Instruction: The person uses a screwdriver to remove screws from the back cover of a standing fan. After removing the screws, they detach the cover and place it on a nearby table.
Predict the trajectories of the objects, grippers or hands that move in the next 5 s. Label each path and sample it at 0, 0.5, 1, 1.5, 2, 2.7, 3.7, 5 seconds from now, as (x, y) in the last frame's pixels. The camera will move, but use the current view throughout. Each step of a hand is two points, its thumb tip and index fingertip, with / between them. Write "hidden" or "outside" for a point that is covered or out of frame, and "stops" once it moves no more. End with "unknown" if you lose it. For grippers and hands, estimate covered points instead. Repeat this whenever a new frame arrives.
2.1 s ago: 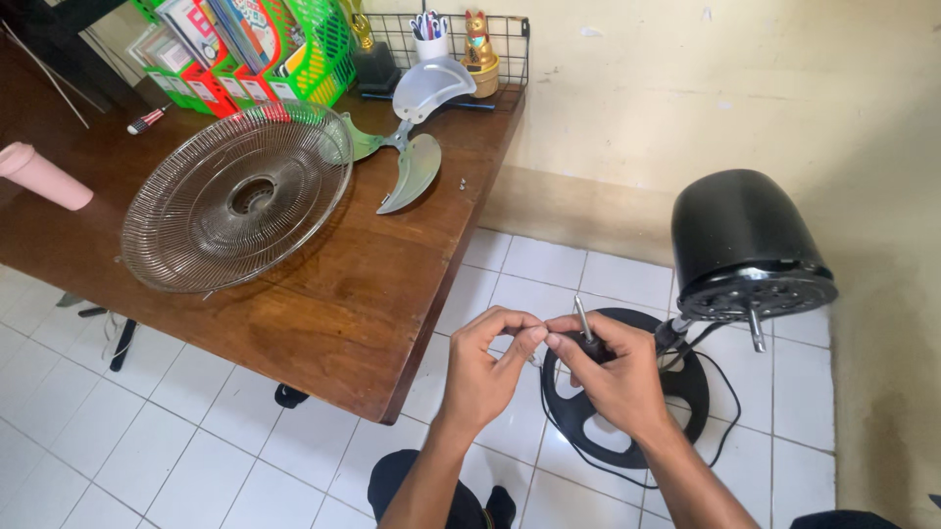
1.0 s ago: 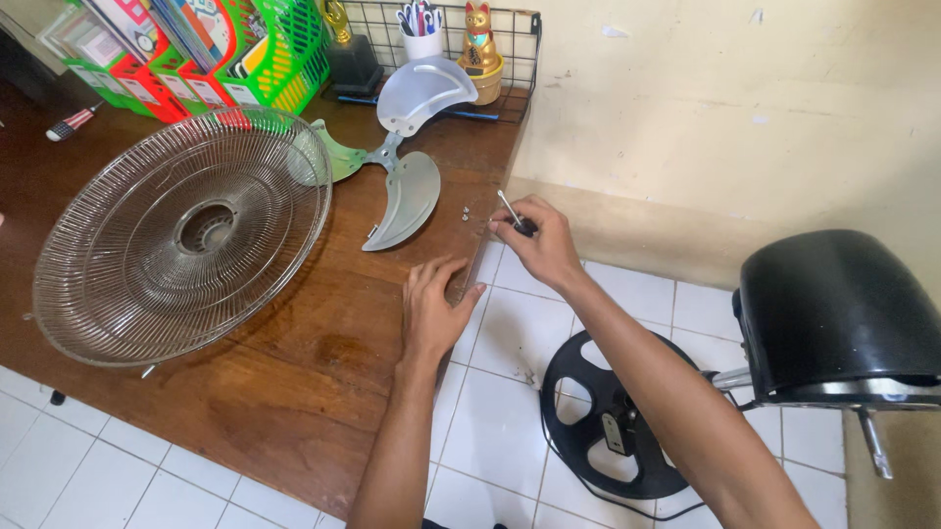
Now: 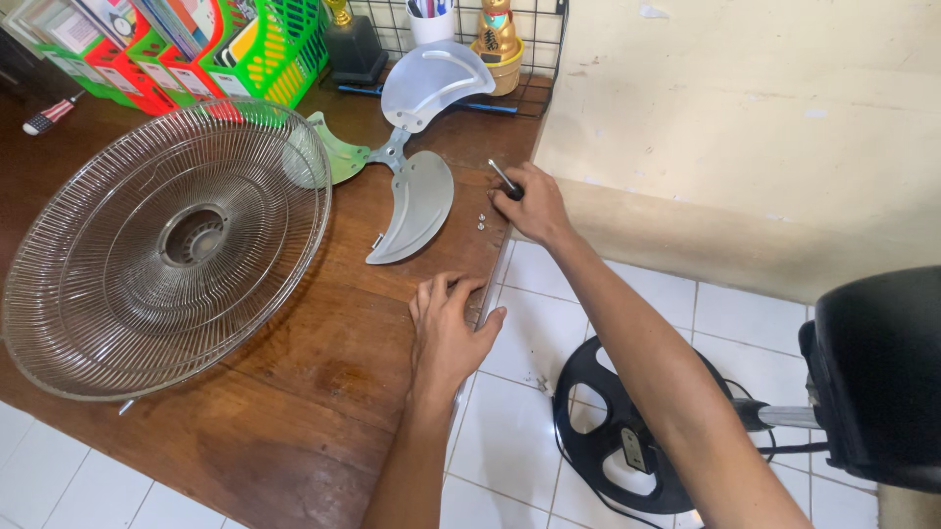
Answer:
black-handled screwdriver: (509, 184) (504, 183) (549, 230) outside outside outside outside (747, 521)
left hand: (502, 313)/(483, 282) (502, 316)/(484, 284) (493, 315)/(481, 285) (482, 303)/(474, 283) (690, 525)/(680, 485) outside outside outside/(761, 487)
right hand: (494, 194)/(498, 186) (495, 198)/(496, 187) (534, 246)/(531, 213) outside/(761, 516) outside outside outside (935, 491)/outside

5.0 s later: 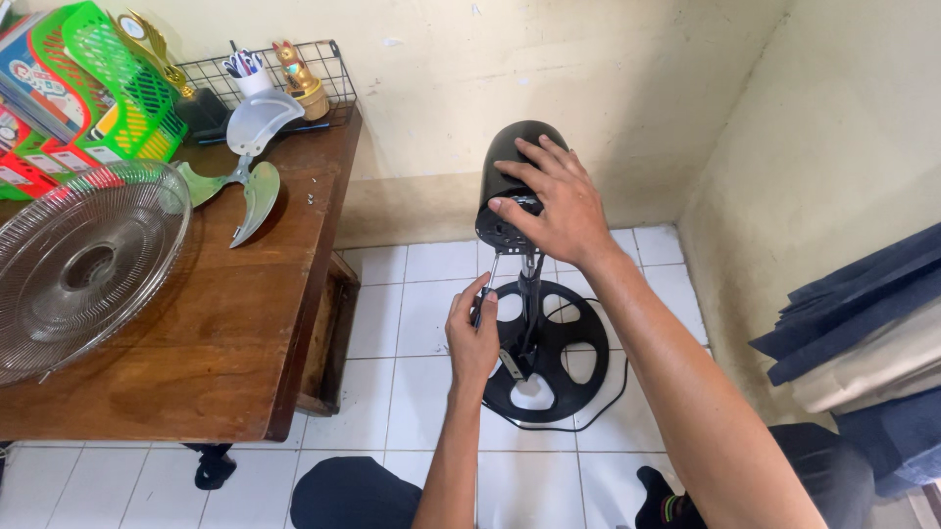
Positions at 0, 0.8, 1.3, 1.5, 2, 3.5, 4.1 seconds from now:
left hand: (492, 293)/(489, 275) (493, 293)/(491, 275) (497, 291)/(488, 276) (496, 288)/(488, 283) (490, 282)/(489, 281) (501, 294)/(486, 294) (501, 304)/(482, 292)

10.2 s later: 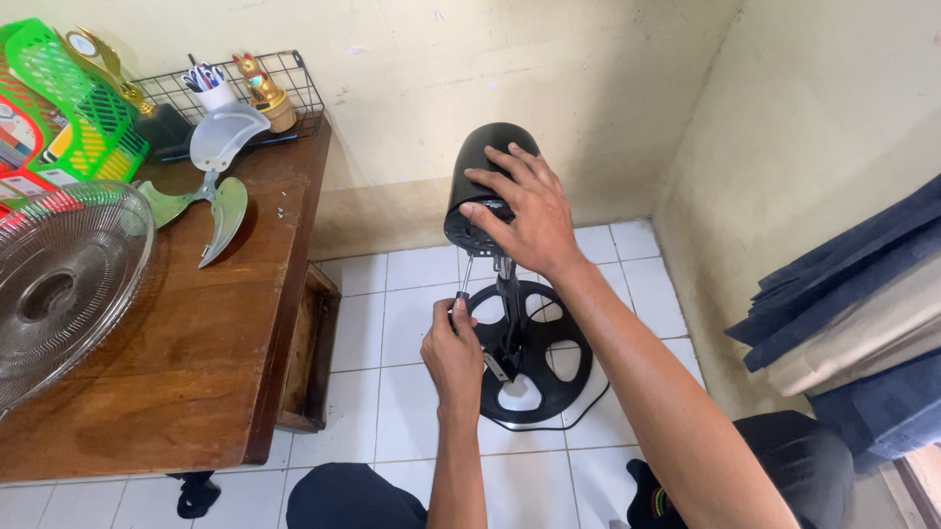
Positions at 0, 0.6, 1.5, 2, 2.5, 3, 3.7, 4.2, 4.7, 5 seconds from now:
left hand: (460, 303)/(461, 311) (469, 307)/(457, 310) (470, 307)/(461, 309) (471, 304)/(461, 302) (471, 312)/(465, 303) (466, 305)/(460, 305) (460, 305)/(461, 299) (476, 315)/(462, 308) (456, 305)/(459, 304) (473, 313)/(456, 307)

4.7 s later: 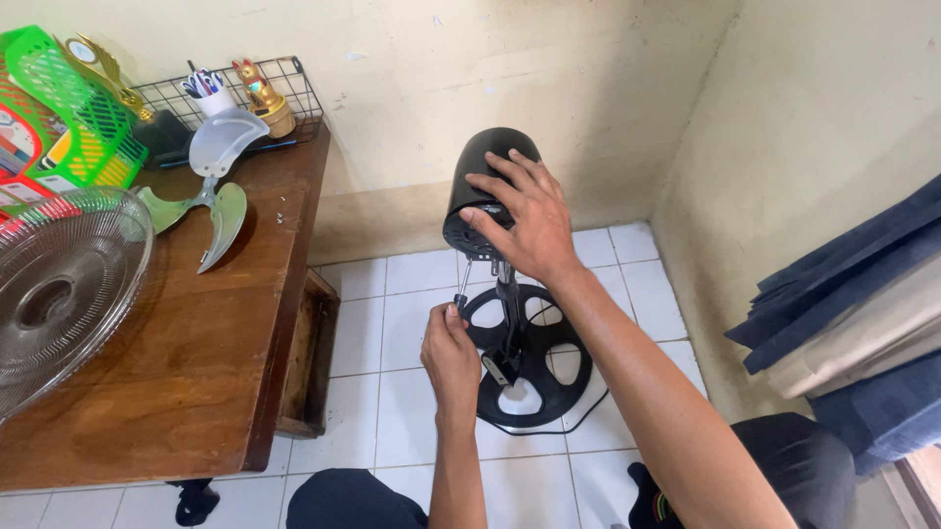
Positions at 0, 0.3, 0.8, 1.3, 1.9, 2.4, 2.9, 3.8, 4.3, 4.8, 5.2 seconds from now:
left hand: (455, 308)/(458, 307) (472, 316)/(455, 311) (452, 307)/(456, 314) (470, 315)/(455, 313) (475, 317)/(455, 314) (459, 310)/(452, 312) (471, 316)/(451, 307) (475, 311)/(458, 307) (465, 308)/(458, 306) (461, 308)/(451, 305) (457, 299)/(455, 301)

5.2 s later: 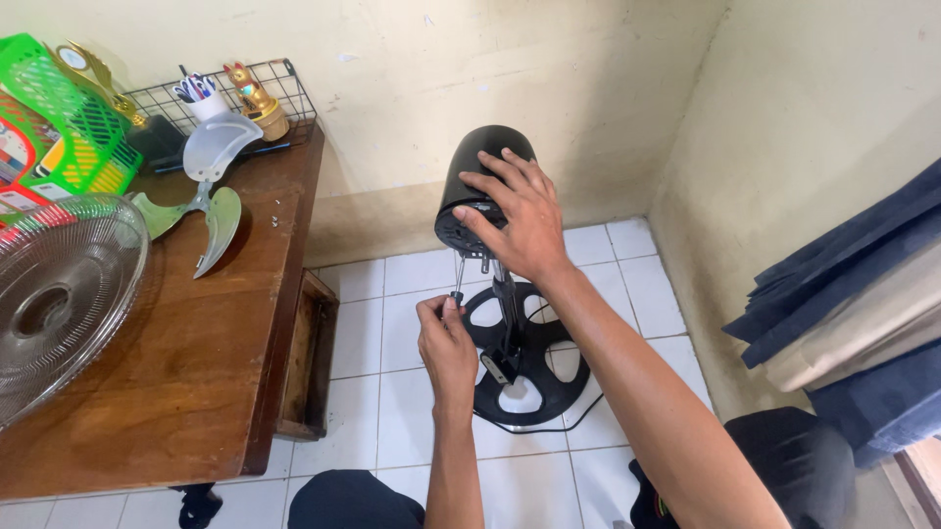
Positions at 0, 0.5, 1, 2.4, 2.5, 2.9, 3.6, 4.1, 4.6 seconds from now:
black-handled screwdriver: (456, 297) (454, 296) (458, 297) (444, 294) (443, 291) (432, 282) (459, 206) (450, 209) (451, 210)
left hand: (452, 300)/(450, 302) (461, 308)/(447, 307) (450, 303)/(447, 303) (435, 301)/(440, 288) (436, 300)/(439, 286) (435, 292)/(434, 274) (482, 192)/(466, 191) (473, 196)/(463, 199) (475, 199)/(463, 203)
right hand: (457, 213)/(466, 178) (456, 214)/(466, 179) (458, 211)/(464, 177) (526, 255)/(522, 252) (526, 250)/(526, 246) (535, 229)/(536, 220) (509, 165)/(544, 144) (496, 163)/(530, 143) (504, 160)/(532, 158)

